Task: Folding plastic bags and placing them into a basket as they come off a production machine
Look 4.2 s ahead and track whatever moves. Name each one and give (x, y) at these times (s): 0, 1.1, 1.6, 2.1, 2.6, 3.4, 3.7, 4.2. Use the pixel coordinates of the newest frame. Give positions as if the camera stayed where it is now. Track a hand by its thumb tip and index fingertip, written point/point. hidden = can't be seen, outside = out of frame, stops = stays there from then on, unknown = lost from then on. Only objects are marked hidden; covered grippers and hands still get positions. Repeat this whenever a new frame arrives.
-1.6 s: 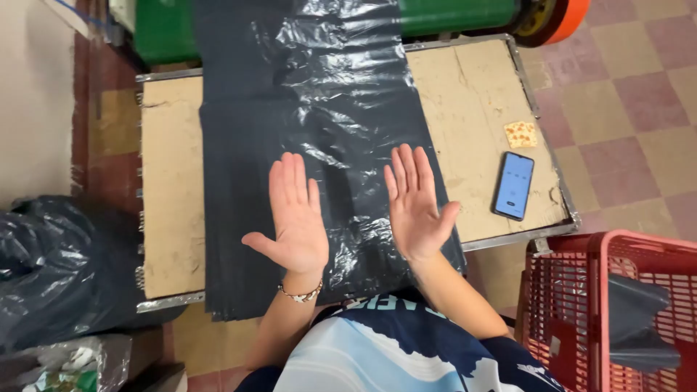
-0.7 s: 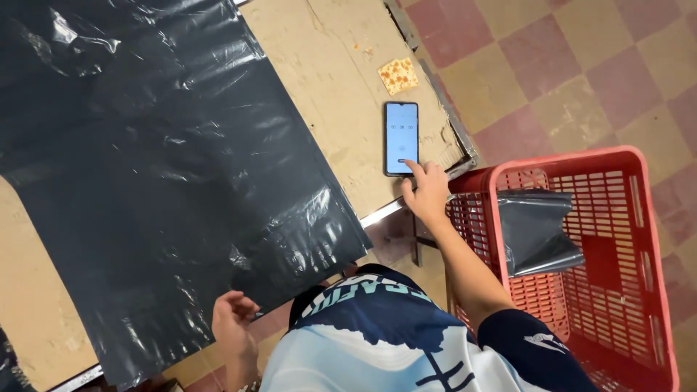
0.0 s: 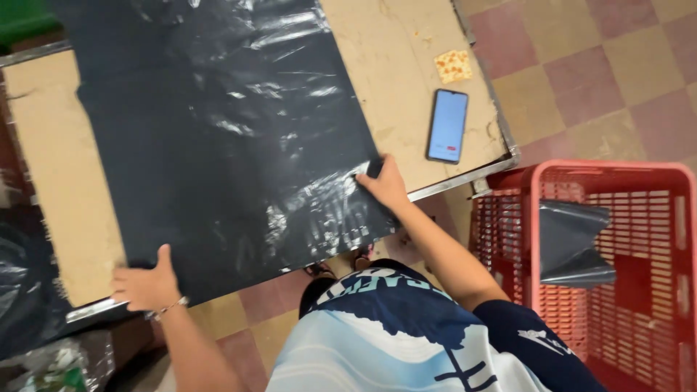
black plastic bag stack: (229, 125) (195, 165) (204, 35) (202, 38) (199, 68) (196, 81) (211, 107) (206, 114)
left hand: (166, 245)/(119, 274) (75, 346)/(80, 360) (32, 102)/(38, 111) (116, 157)/(113, 165) (146, 203)/(143, 207) (134, 217)/(137, 225) (138, 241)/(142, 251) (238, 220)/(216, 192)
right hand: (357, 175)/(378, 158) (445, 203)/(444, 171) outside (338, 88)/(348, 88) (335, 127)/(356, 118) (356, 128)/(362, 127) (365, 163)/(371, 163) (274, 214)/(258, 183)

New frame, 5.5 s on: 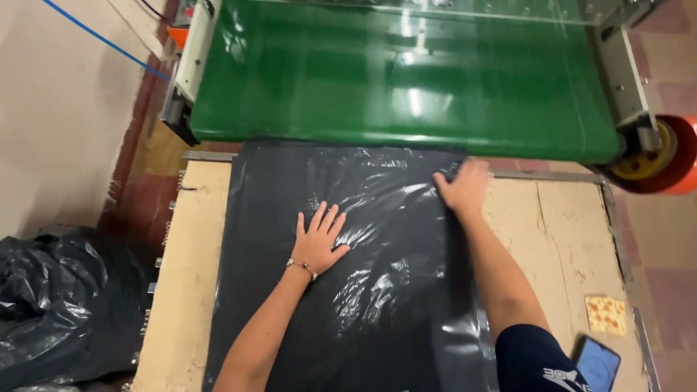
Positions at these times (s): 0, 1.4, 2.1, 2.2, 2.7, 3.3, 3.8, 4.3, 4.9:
black plastic bag stack: (348, 272) (359, 307) (362, 307) (364, 310) (344, 301) (339, 326) (342, 328) (343, 321) (341, 318)
left hand: (349, 248)/(345, 215) (247, 226)/(230, 211) (273, 227)/(263, 203) (260, 221)/(257, 207) (211, 231)/(213, 230) (223, 364)/(225, 364) (317, 367)/(301, 326) (360, 317)/(355, 280) (275, 359)/(262, 320)
right hand: (435, 175)/(469, 160) (477, 264)/(462, 260) (430, 234)/(434, 206) (441, 231)/(443, 211) (491, 239)/(484, 233) (465, 374)/(464, 372) (357, 367)/(367, 324) (351, 312)/(366, 277) (402, 327)/(421, 296)

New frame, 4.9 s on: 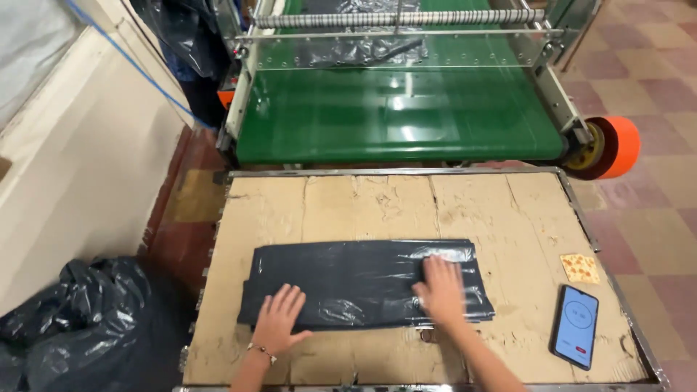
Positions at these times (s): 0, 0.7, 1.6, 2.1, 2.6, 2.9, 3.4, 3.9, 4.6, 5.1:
black plastic bag stack: (365, 283) (397, 303) (426, 314) outside outside outside outside outside outside outside
left hand: (312, 326)/(300, 290) (355, 298)/(360, 313) (407, 287)/(404, 278) outside outside outside outside outside outside (350, 366)/(348, 350)
right hand: (415, 285)/(427, 258) (394, 355)/(395, 367) (435, 375)/(448, 366) outside outside outside outside outside (569, 366)/(583, 350) (537, 347)/(555, 332)

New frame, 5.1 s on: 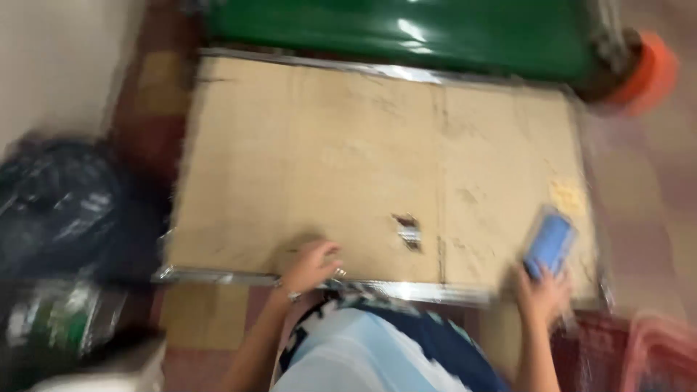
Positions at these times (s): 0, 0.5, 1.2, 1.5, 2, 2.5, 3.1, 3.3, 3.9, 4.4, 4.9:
left hand: (340, 262)/(339, 248) (252, 257)/(216, 226) (307, 221)/(261, 194) (350, 199)/(329, 170) (352, 204)/(344, 185) (348, 207)/(343, 193) (353, 201)/(348, 195) stops
right hand: (517, 268)/(537, 258) (396, 195)/(406, 172) (391, 238)/(412, 214) (409, 245)/(427, 223) (407, 248)/(426, 222) (426, 254)/(440, 232) (540, 268)/(585, 280) (540, 269)/(582, 276) (562, 261)/(589, 256) (571, 255)/(584, 254) (569, 257)/(588, 252)

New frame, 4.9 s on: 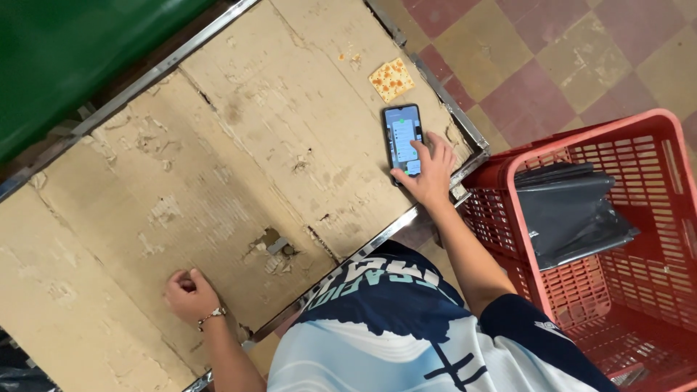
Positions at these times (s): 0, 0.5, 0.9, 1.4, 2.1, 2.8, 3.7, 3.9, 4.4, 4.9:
left hand: (191, 271)/(186, 273) (191, 273)/(184, 274) (193, 271)/(182, 274) (199, 270)/(183, 271) (209, 279)/(201, 275) (206, 278)/(205, 276) (196, 289)/(197, 289) stops
right hand: (392, 170)/(411, 142) (385, 172)/(405, 144) (388, 165)/(412, 140) (289, 235)/(294, 190) (264, 241)/(268, 206) (263, 234)/(270, 203) (121, 299)/(109, 236) (132, 296)/(125, 235) (140, 296)/(135, 237) (146, 294)/(142, 236)

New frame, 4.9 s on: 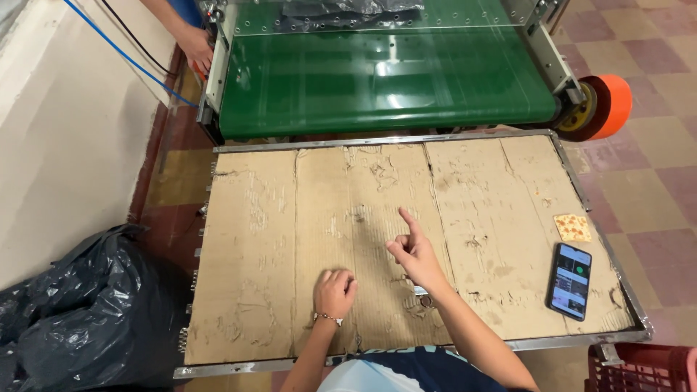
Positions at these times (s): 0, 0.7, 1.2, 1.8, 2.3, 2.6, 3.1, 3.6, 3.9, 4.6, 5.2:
right hand: (388, 242)/(401, 209) (419, 236)/(434, 208) (430, 246)/(446, 224) stops

